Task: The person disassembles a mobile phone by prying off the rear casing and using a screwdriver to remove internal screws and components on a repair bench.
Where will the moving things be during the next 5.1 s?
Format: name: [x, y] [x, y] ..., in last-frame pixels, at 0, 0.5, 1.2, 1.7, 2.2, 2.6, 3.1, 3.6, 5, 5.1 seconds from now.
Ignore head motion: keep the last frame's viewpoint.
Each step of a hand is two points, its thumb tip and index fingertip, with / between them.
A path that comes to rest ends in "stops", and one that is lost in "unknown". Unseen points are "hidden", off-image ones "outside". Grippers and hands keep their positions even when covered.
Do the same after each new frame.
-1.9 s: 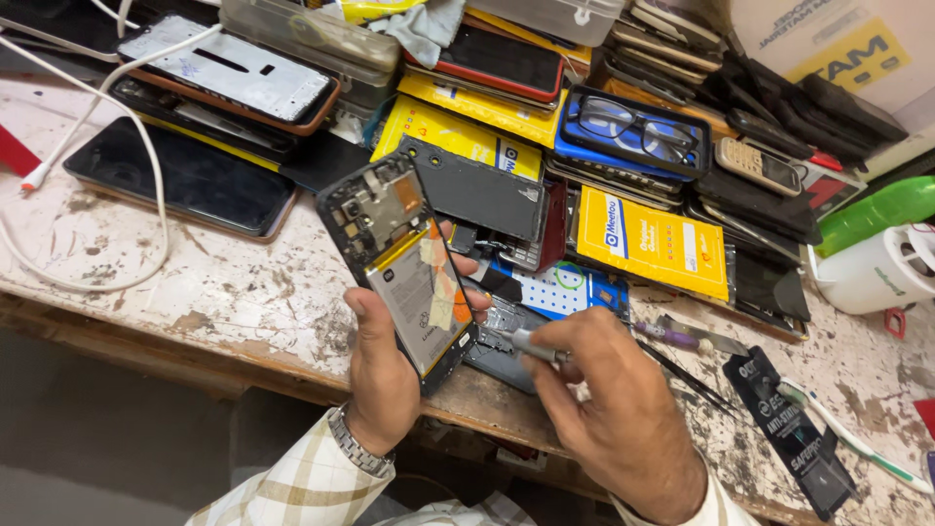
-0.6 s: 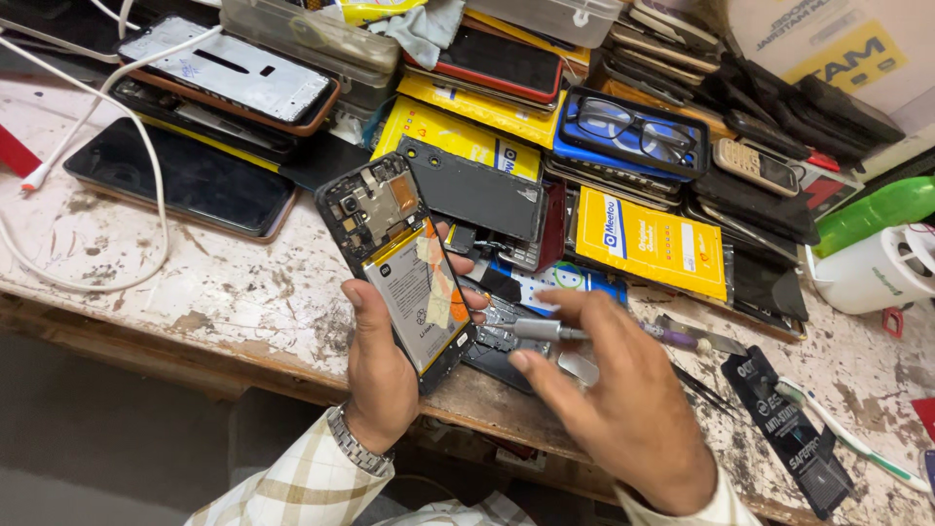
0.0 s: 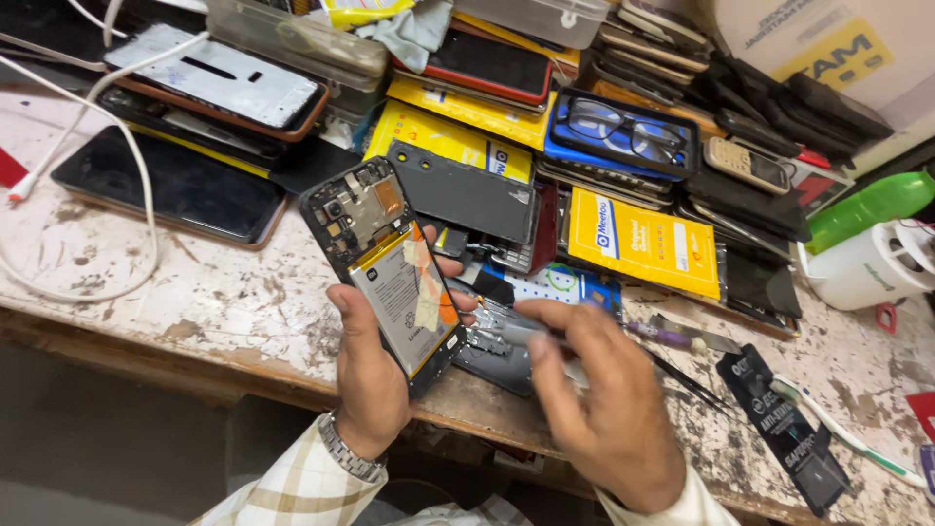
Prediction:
opened smartphone with exposed battery: [386, 278] [385, 275] [477, 315] [431, 292] [423, 292] [422, 289] [422, 290] [419, 290] [479, 321] [484, 318]
grey precision screwdriver: [526, 335] [531, 343] [568, 377] [560, 394] [552, 393] [551, 385] [528, 380] [537, 376] [548, 372] [550, 373]
small black speaker cover: [438, 362] [438, 361] [478, 407] [461, 381] [457, 381] [457, 379] [456, 379] [453, 378] [480, 418] [483, 414]
left hand: [327, 291]/[421, 232] [330, 287]/[425, 234] [422, 287]/[501, 286] [363, 267]/[474, 249] [356, 274]/[468, 250] [355, 278]/[462, 250] [357, 278]/[461, 250] [353, 280]/[456, 248] [423, 298]/[508, 289] [430, 295]/[511, 293]
right hand: [530, 338]/[532, 291] [523, 352]/[527, 329] [565, 395]/[563, 366] [553, 409]/[555, 378] [540, 403]/[546, 371] [542, 395]/[549, 365] [543, 404]/[538, 376] [546, 390]/[540, 355] [558, 398]/[557, 370] [559, 401]/[559, 373]

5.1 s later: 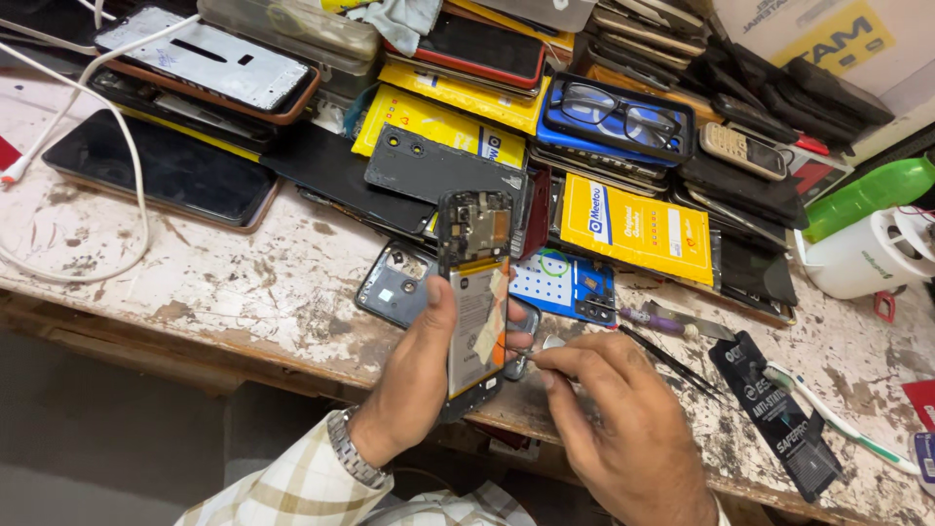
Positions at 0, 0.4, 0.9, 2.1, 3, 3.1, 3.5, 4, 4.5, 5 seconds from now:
opened smartphone with exposed battery: [475, 302] [434, 278] [425, 277] [450, 265] [431, 271] [440, 285] [448, 301] [482, 306] [450, 278] [452, 268]
grey precision screwdriver: [541, 358] [561, 392] [527, 381] [548, 367] [577, 355] [574, 356] [569, 362] [564, 365] [561, 407] [549, 392]
small black speaker cover: [473, 397] [458, 369] [456, 369] [473, 358] [447, 366] [450, 383] [456, 397] [480, 401] [472, 367] [471, 363]
left hand: [420, 279]/[504, 279] [370, 254]/[478, 248] [355, 263]/[468, 241] [389, 240]/[488, 231] [393, 256]/[476, 245] [397, 264]/[480, 254] [403, 281]/[482, 279] [439, 288]/[516, 280] [379, 242]/[493, 247] [385, 241]/[493, 236]
right hand: [550, 386]/[549, 358] [552, 396]/[562, 372] [520, 392]/[529, 365] [534, 391]/[552, 352] [573, 371]/[578, 346] [569, 374]/[572, 348] [562, 375]/[568, 351] [557, 382]/[563, 355] [551, 414]/[565, 391] [534, 398]/[553, 368]

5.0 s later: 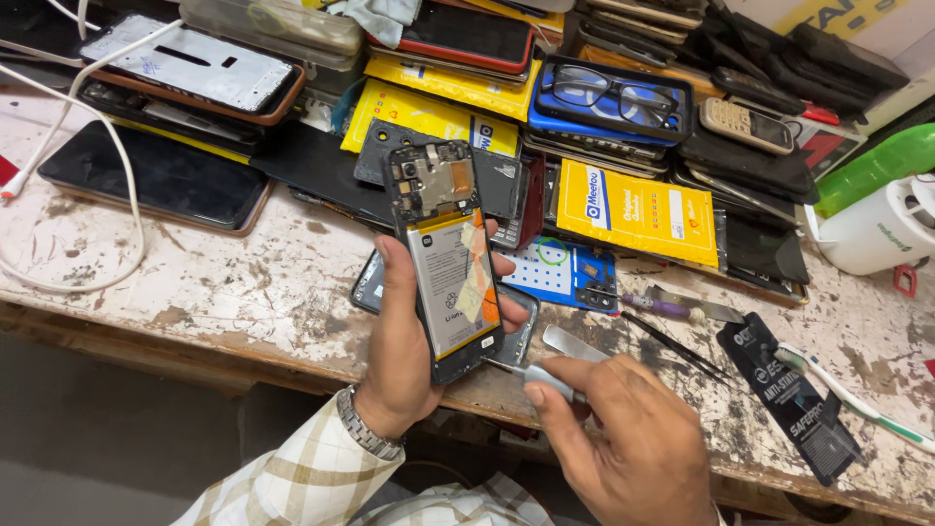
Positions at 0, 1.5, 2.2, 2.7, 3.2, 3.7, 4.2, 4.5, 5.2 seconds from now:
opened smartphone with exposed battery: [446, 262] [445, 239] [465, 277] [464, 263] [451, 250] [448, 249] [456, 246] [459, 245] [453, 237]
grey precision screwdriver: [549, 383] [542, 345] [562, 340] [566, 372] [530, 375] [540, 376] [521, 367] [526, 357] [544, 355]
small black speaker cover: [469, 357] [465, 333] [462, 378] [474, 356] [470, 343] [469, 342] [471, 338] [472, 337] [470, 330]
left hand: [375, 237]/[488, 227] [385, 211]/[482, 205] [413, 244]/[509, 247] [405, 227]/[502, 244] [383, 217]/[490, 221] [385, 220]/[490, 219] [397, 220]/[490, 214] [406, 218]/[496, 213] [400, 209]/[492, 207]
right hand: [535, 389]/[553, 358] [548, 351]/[552, 318] [579, 371]/[571, 343] [574, 388]/[576, 360] [536, 393]/[537, 367] [544, 385]/[549, 356] [528, 393]/[529, 363] [527, 378]/[527, 351] [531, 368]/[542, 323]

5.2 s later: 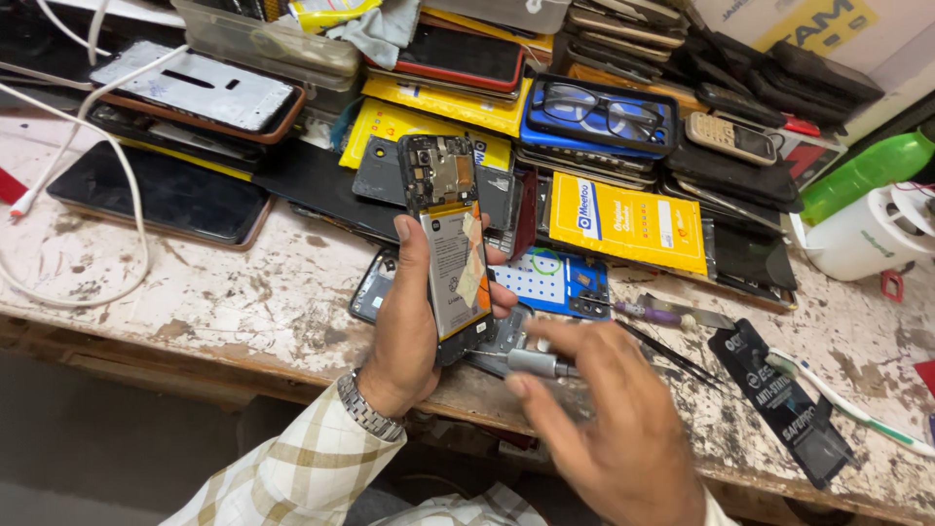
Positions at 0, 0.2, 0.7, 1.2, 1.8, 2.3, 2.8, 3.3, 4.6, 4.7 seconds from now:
opened smartphone with exposed battery: [449, 250] [447, 248] [453, 249] [437, 262] [474, 280] [472, 270] [467, 267] [461, 259] [458, 280] [486, 301]
grey precision screwdriver: [538, 364] [529, 360] [531, 353] [580, 345] [582, 381] [522, 387] [520, 381] [520, 370] [578, 349] [558, 356]
small black speaker cover: [466, 340] [463, 337] [468, 340] [454, 354] [477, 373] [477, 363] [472, 360] [471, 351] [452, 379] [467, 399]
left hand: [396, 224]/[487, 221] [396, 223]/[485, 220] [397, 220]/[488, 219] [395, 236]/[479, 232] [422, 247]/[508, 263] [409, 236]/[509, 246] [408, 237]/[505, 245] [404, 231]/[498, 240] [414, 247]/[505, 262] [433, 256]/[519, 277]
right hand: [525, 376]/[535, 332] [536, 375]/[531, 339] [537, 371]/[536, 336] [583, 370]/[576, 349] [568, 396]/[570, 369] [518, 398]/[523, 374] [509, 404]/[517, 353] [523, 383]/[523, 362] [567, 361]/[567, 335] [554, 373]/[554, 348]

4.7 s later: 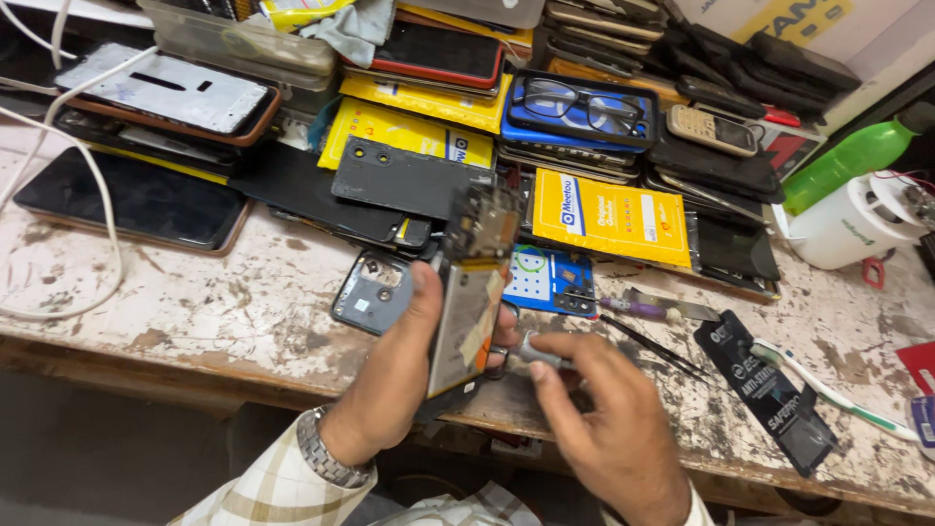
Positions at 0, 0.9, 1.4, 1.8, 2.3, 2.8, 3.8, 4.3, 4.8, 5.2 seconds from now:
opened smartphone with exposed battery: [470, 300] [425, 287] [418, 282] [424, 286] [406, 281] [401, 282] [403, 271] [414, 273] [414, 249] [409, 249]
grey precision screwdriver: [542, 354] [636, 359] [634, 354] [633, 350] stops
flat metal pry tool: [545, 347] [545, 347] [561, 361] [573, 361] [560, 372] [551, 378] [479, 374] [494, 380] [510, 386] [586, 360]
small black speaker cover: [453, 399] [447, 377] [451, 379] [456, 382] [456, 374] [458, 372] [449, 360] [475, 378] [501, 385] [566, 348]
left hand: [414, 256]/[504, 275] [347, 251]/[458, 244] [331, 261]/[457, 245] [333, 265]/[460, 247] [319, 278]/[440, 246] [323, 296]/[436, 246] [319, 264]/[434, 239] [348, 271]/[444, 237] [346, 252]/[439, 207] [329, 249]/[429, 203]
right hand: [540, 371]/[541, 345] [620, 358]/[628, 342] [553, 370]/[559, 350] [552, 364]/[559, 341] [540, 363]/[534, 347] [520, 357]/[528, 345] [494, 367]/[498, 371] [487, 348]/[488, 339] [491, 397]/[506, 356] [551, 364]/[573, 336]

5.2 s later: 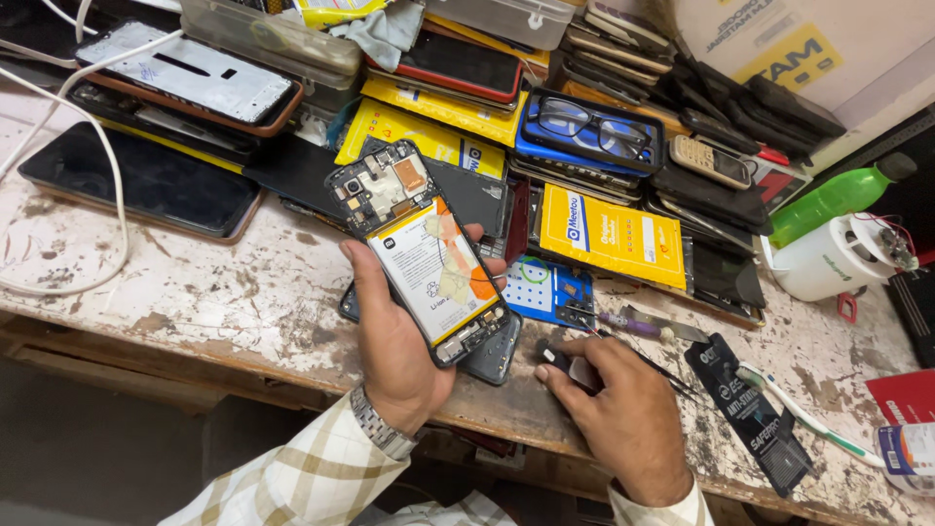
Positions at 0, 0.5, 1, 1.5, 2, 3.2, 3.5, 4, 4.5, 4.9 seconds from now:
opened smartphone with exposed battery: [418, 253] [414, 270] [414, 284] [438, 296] [440, 291] [447, 301] [447, 302] [441, 300] [440, 311] [484, 394]
flat metal pry tool: [586, 373] [628, 396] [628, 396] [628, 396] [628, 396] [628, 396] [628, 396] [628, 396] [628, 396] hidden
left hand: [340, 247]/[441, 210] [340, 270]/[442, 233] [352, 313]/[442, 254] [375, 337]/[478, 266] [365, 278]/[476, 261] [368, 271]/[483, 269] [370, 271]/[486, 274] [364, 273]/[473, 267] [371, 298]/[464, 275] [351, 302]/[472, 346]
right hand: [544, 376]/[567, 350] [513, 360]/[520, 342] [492, 350]/[498, 339] [505, 359]/[509, 347] [505, 371]/[520, 333] [504, 391]/[503, 354] [504, 392]/[502, 357] [502, 394]/[497, 350] [519, 387]/[507, 348] [581, 326]/[558, 299]

